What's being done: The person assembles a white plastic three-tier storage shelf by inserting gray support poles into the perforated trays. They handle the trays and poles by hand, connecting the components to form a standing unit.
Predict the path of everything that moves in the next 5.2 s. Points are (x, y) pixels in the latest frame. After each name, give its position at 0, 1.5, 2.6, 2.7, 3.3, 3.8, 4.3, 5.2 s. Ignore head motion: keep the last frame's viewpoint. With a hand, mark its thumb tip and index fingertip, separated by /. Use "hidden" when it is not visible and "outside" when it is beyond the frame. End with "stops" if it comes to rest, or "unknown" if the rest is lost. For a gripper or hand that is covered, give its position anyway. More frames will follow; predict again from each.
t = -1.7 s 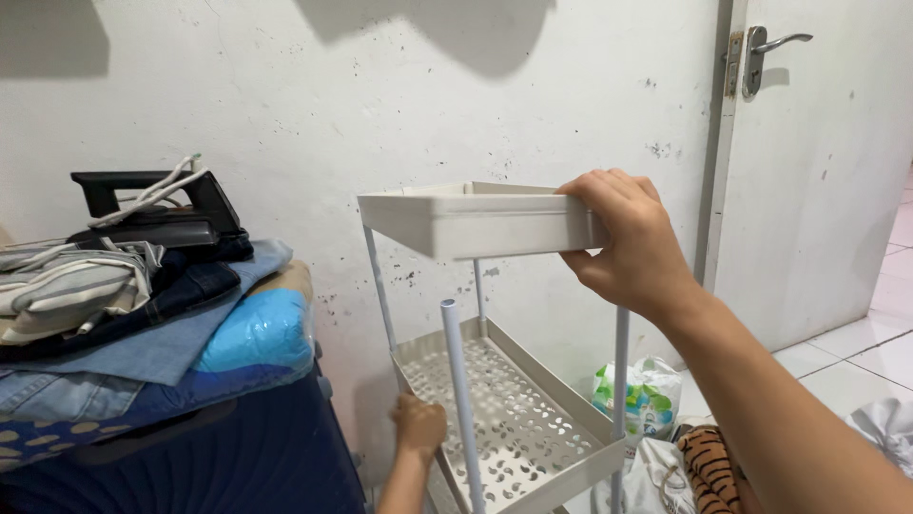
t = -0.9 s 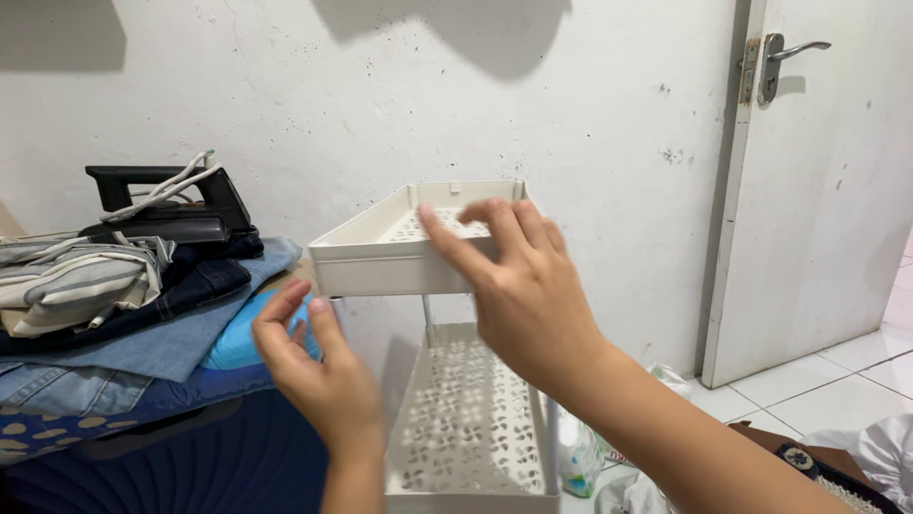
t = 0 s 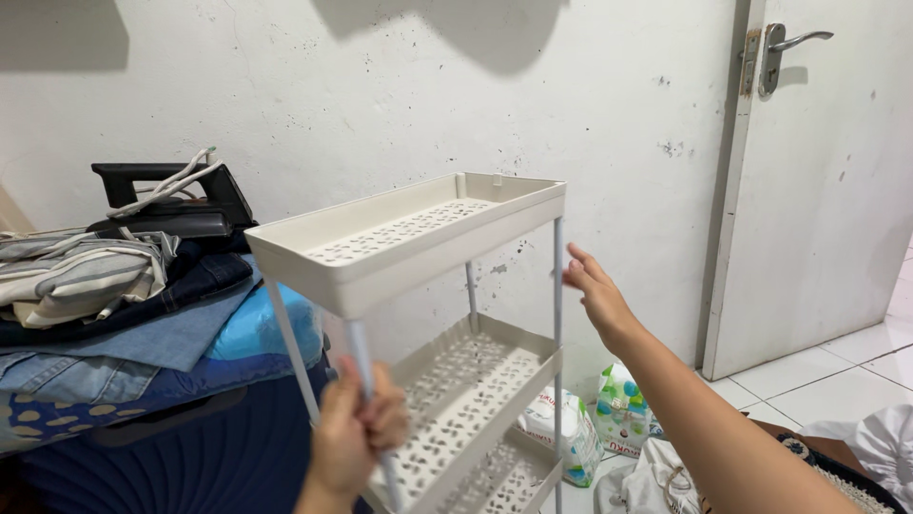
white perforated tray with side hook: (409, 236) (505, 147) (778, 418) (777, 424) (756, 426) stops
white tiered shelf unit: (454, 407) (496, 401) (443, 399) (443, 398) (448, 402) (450, 405) (446, 408) (459, 419)
gray support pole: (558, 286) (614, 315) (596, 298) (596, 298) (596, 298) (593, 307) (588, 312) (579, 304)
gray support pole: (471, 296) (540, 257) (540, 257) (540, 257) (540, 257) (540, 257) (540, 257) (573, 266)
gray support pole: (291, 347) (375, 287) stops
gray support pole: (371, 407) (382, 280) stops
left hand: (339, 358)/(365, 413) (593, 199)/(580, 197) (593, 378)/(579, 384) (594, 378)/(580, 384) (617, 433)/(550, 359) (588, 443)/(561, 401) (587, 452)/(561, 408) (596, 501)/(573, 441)
right hand: (575, 264)/(569, 250) (649, 233)/(613, 238) (851, 491)/outside (843, 492)/(912, 505) (689, 382)/(694, 359) (605, 347)/(589, 364) (599, 364)/(590, 365) (566, 331)/(573, 324)

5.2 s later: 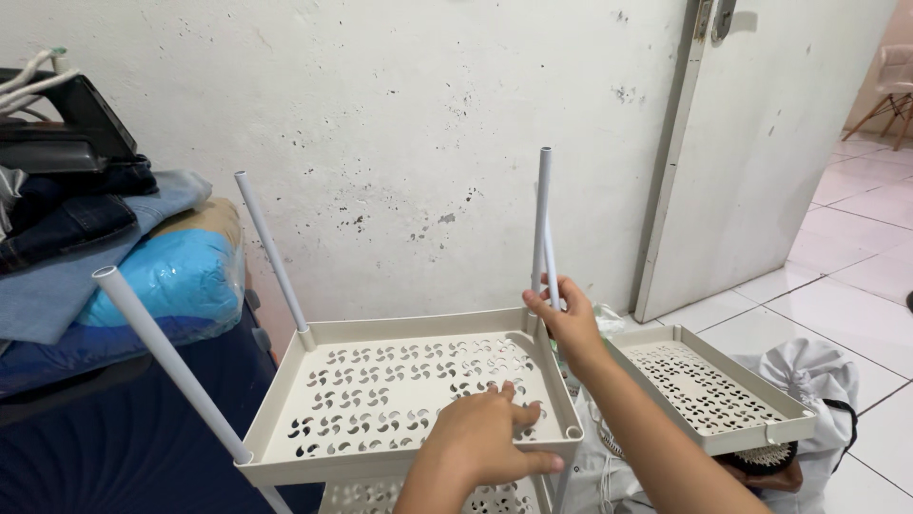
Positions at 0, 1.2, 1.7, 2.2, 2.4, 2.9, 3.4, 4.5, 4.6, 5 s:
white tiered shelf unit: (411, 393) (442, 377) (440, 379) (427, 377) (425, 373) (428, 372) (435, 371) stops
gray support pole: (551, 264) (610, 269) (697, 290) (618, 287) (668, 350) hidden hidden hidden hidden hidden
gray support pole: (541, 221) (595, 257) (599, 295) (575, 293) (575, 293) (575, 293) (582, 281) (584, 287) (584, 291) (589, 285)
left hand: (561, 475)/(533, 410) (589, 434)/(539, 378) (584, 425)/(536, 377) (571, 428)/(529, 387) (564, 432)/(526, 383) (565, 430)/(528, 386) (559, 431)/(531, 378) (560, 437)/(540, 392) stops
right hand: (529, 293)/(535, 285) (595, 302)/(584, 344) (622, 325)/(606, 320) (628, 348)/(629, 322) (684, 395)/(678, 371) (622, 345)/(613, 337) (573, 331)/(552, 345) (591, 329)/(560, 340) (589, 343)/(559, 332) (584, 338)/(566, 351)

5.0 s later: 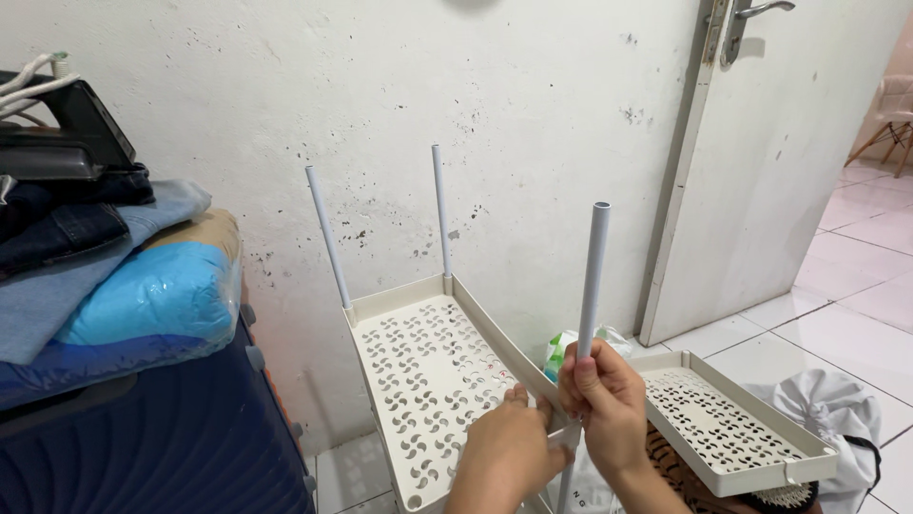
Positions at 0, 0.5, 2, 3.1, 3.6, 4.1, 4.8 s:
white tiered shelf unit: (438, 381) (436, 379) (433, 388) (429, 387) (425, 393) (434, 398) (465, 382)
gray support pole: (591, 300) (590, 301) (674, 424) hidden hidden hidden hidden
gray support pole: (328, 237) (328, 237) (328, 237) (608, 270) (616, 266) (642, 257) hidden
left hand: (559, 453)/(540, 404) (559, 460)/(541, 400) (554, 443)/(542, 435) (583, 385)/(551, 369) (597, 414)/(570, 414) (608, 429)/(577, 421) (519, 415)/(505, 408)
right hand: (585, 353)/(566, 365) (594, 350)/(557, 353) (703, 455)/(691, 434) (593, 348)/(597, 314) (626, 295)/(593, 333) (640, 319)/(627, 293) (639, 359)/(632, 348)

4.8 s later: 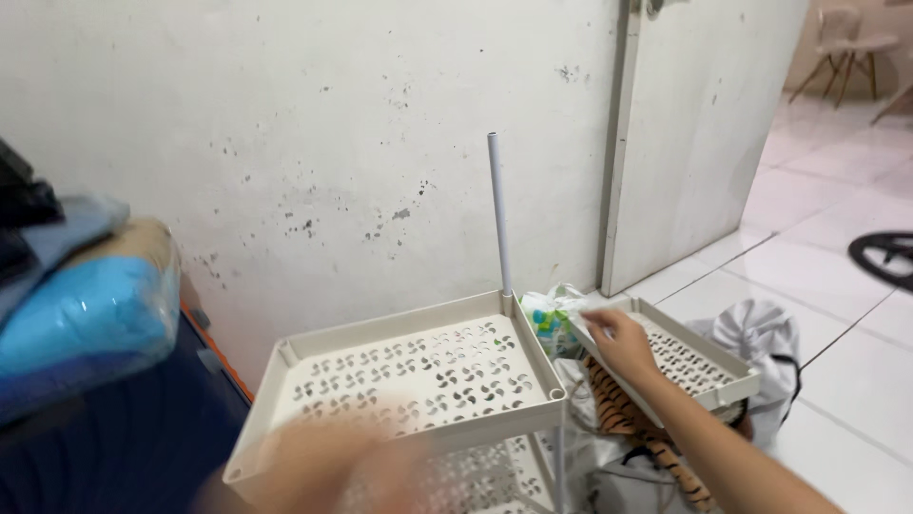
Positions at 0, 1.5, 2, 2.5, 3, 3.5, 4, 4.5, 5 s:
white tiered shelf unit: (407, 385) (406, 414) (406, 393) (402, 392) (390, 392) (390, 393) (393, 387) (392, 392) (377, 387)
gray support pole: (499, 211) (537, 243) (542, 289) (533, 280) (524, 283) (517, 270) (537, 188) (645, 358) hidden
left hand: (460, 410)/(450, 402) (470, 477)/(492, 493) (532, 404)/(512, 396) (534, 418)/(513, 424) (526, 418)/(507, 419) (525, 418)/(506, 419) (523, 417)/(504, 417) (522, 425)/(506, 423) (475, 445)/(452, 448)
right hand: (589, 325)/(583, 315) (538, 309)/(536, 304) (540, 347)/(533, 343) (554, 322)/(545, 352) (547, 324)/(518, 337) (543, 324)/(524, 346) (572, 247)/(549, 238) (674, 380)/(666, 357) (511, 429)/(485, 433)

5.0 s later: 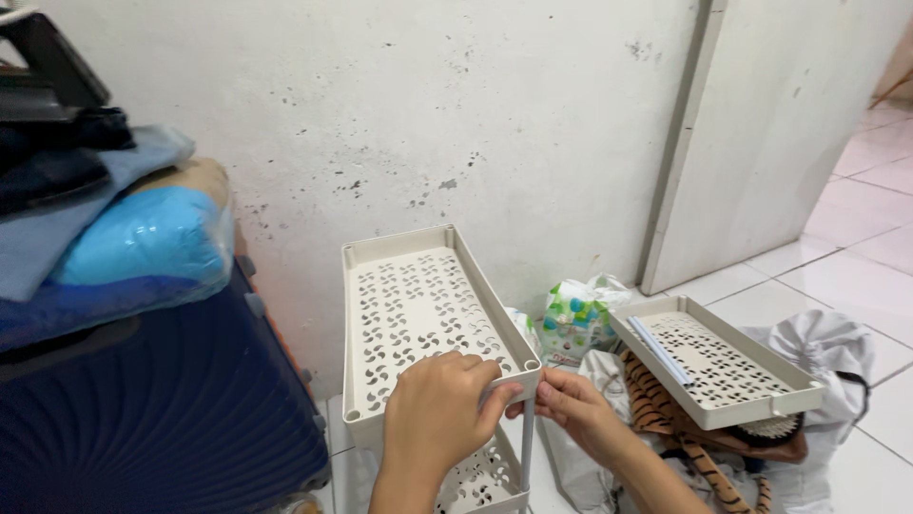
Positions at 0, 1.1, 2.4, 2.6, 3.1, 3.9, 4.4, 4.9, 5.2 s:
white tiered shelf unit: (425, 321) (426, 330) (474, 307) (456, 308) (471, 285) (421, 303) (378, 310) (381, 302) (384, 300)
black fabric pouch: hidden hidden hidden hidden hidden hidden (477, 513) (492, 510) (521, 509)
left hand: (515, 388)/(490, 389) (519, 397)/(508, 392) (525, 391)/(511, 377) (539, 387)/(516, 373) (374, 354)/(330, 318) (381, 348)/(371, 347) (406, 359)/(376, 349) (414, 359)/(385, 371) (426, 361)/(399, 368)
right hand: (545, 388)/(517, 391) (531, 410)/(512, 408) (530, 411)/(508, 424) (540, 415)/(514, 429) (614, 320)/(590, 360) (556, 348)/(559, 309) outside outside outside

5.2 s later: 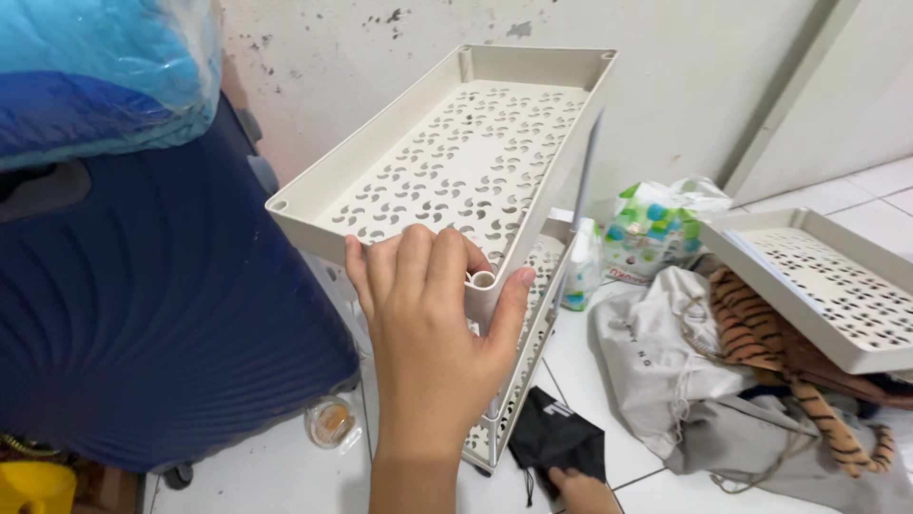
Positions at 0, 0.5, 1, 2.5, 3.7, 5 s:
white tiered shelf unit: (459, 160) (534, 162) (542, 168) (529, 182) (613, 185) (531, 174)
black fabric pouch: (556, 440) (664, 342) (882, 259) outside stops
left hand: (525, 275)/(479, 282) (646, 319)/(629, 279) (636, 308)/(612, 289) (682, 321)/(643, 321) (653, 339)/(633, 332) (624, 325)/(613, 262)
right hand: (563, 484)/(548, 464) (768, 294)/(768, 274) outside (631, 327)/(588, 331) (565, 344)/(542, 356) (663, 286)/(636, 330)

